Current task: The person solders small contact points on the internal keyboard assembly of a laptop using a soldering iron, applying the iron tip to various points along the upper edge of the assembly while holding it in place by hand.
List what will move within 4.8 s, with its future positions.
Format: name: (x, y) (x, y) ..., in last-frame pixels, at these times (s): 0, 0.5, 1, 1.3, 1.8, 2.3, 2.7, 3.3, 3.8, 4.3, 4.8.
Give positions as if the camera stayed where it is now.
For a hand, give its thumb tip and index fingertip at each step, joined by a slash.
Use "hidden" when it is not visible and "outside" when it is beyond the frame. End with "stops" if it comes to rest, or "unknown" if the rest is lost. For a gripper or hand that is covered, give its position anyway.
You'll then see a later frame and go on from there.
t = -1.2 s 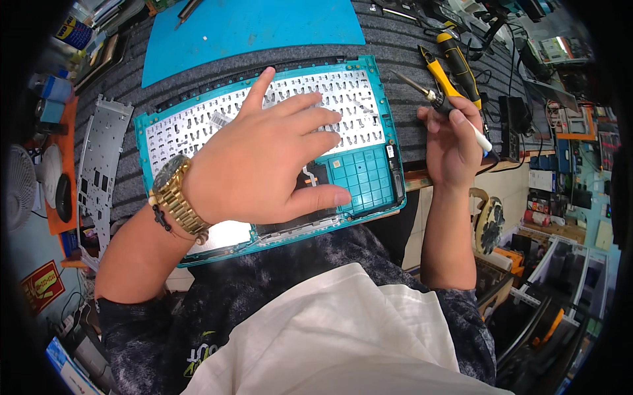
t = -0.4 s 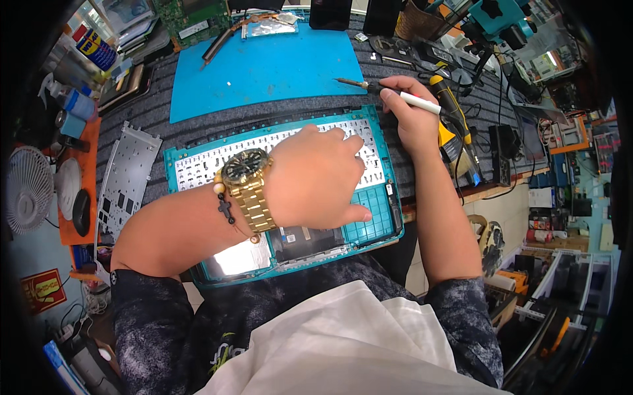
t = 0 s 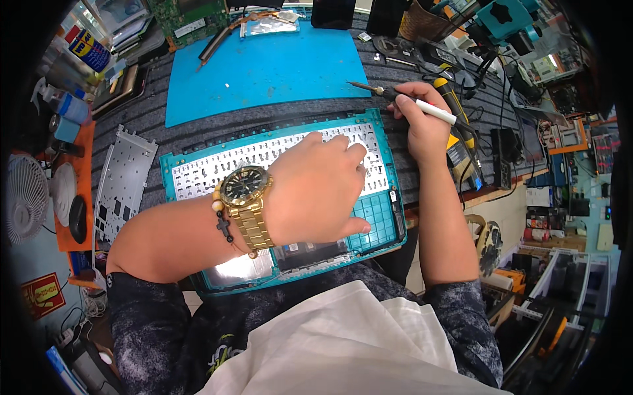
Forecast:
white-handled soldering iron: (404, 99) (411, 105) (410, 106) (414, 102) (412, 104) (412, 104) (429, 116) (439, 172) (433, 179) stops
left hand: (357, 224)/(351, 179) (356, 227)/(352, 179) (355, 226)/(352, 178) (356, 226)/(351, 178) (356, 226)/(352, 178) (356, 226)/(352, 176) (357, 229)/(356, 170) stops
right hand: (399, 100)/(399, 90) (406, 104)/(406, 95) (404, 105)/(405, 96) (409, 102)/(409, 93) (405, 102)/(406, 94) (406, 103)/(406, 94) (423, 114)/(424, 104) (437, 176)/(437, 160) (425, 181)/(427, 168) stops

